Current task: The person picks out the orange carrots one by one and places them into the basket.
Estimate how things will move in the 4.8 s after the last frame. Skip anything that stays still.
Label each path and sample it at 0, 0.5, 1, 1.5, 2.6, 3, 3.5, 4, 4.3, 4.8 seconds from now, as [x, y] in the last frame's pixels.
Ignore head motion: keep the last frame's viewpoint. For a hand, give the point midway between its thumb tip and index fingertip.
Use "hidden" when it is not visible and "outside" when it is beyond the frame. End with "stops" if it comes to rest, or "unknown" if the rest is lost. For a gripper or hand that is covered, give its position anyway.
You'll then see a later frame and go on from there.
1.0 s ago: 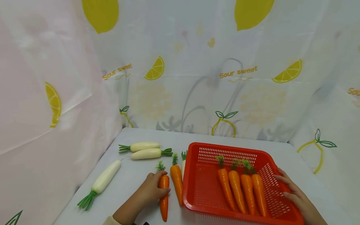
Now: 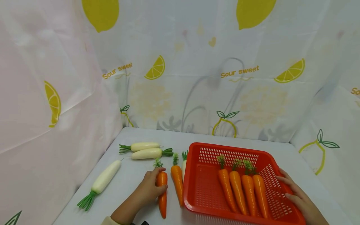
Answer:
orange carrot with green top: [162, 193] [162, 192] [160, 189] [161, 184] [167, 168] [173, 165] [181, 163] [193, 169] [198, 171] [205, 173]
left hand: [164, 179] [164, 178] [163, 176] [162, 171] [168, 155] [176, 153] [184, 151] [197, 156] [203, 160] [210, 164]

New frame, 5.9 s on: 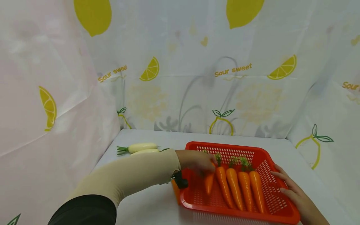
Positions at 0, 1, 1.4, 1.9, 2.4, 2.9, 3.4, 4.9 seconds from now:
orange carrot with green top: [209, 178] [214, 186] stops
left hand: [213, 171] [214, 177] [214, 177] [216, 176] [215, 171] [213, 155] [204, 154] [172, 163]

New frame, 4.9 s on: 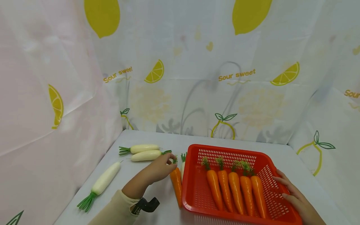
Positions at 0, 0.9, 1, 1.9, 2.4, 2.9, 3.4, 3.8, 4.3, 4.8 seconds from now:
lighter orange carrot with green top: [177, 185] [177, 184] [177, 185] [178, 185] [177, 186] [175, 186] [173, 179] [172, 167] [183, 163] [193, 167]
left hand: [174, 164] [175, 171] [175, 172] [179, 176] [178, 176] [176, 175] [173, 168] [172, 157] [182, 151] [193, 157]

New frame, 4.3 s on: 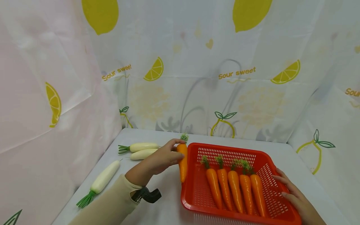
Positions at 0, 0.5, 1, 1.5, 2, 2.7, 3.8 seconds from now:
lighter orange carrot with green top: [182, 162] [192, 166] [199, 172] [205, 182] [204, 185] stops
left hand: [182, 150] [193, 155] [203, 163] [208, 173] [207, 174] [208, 174] [210, 169]

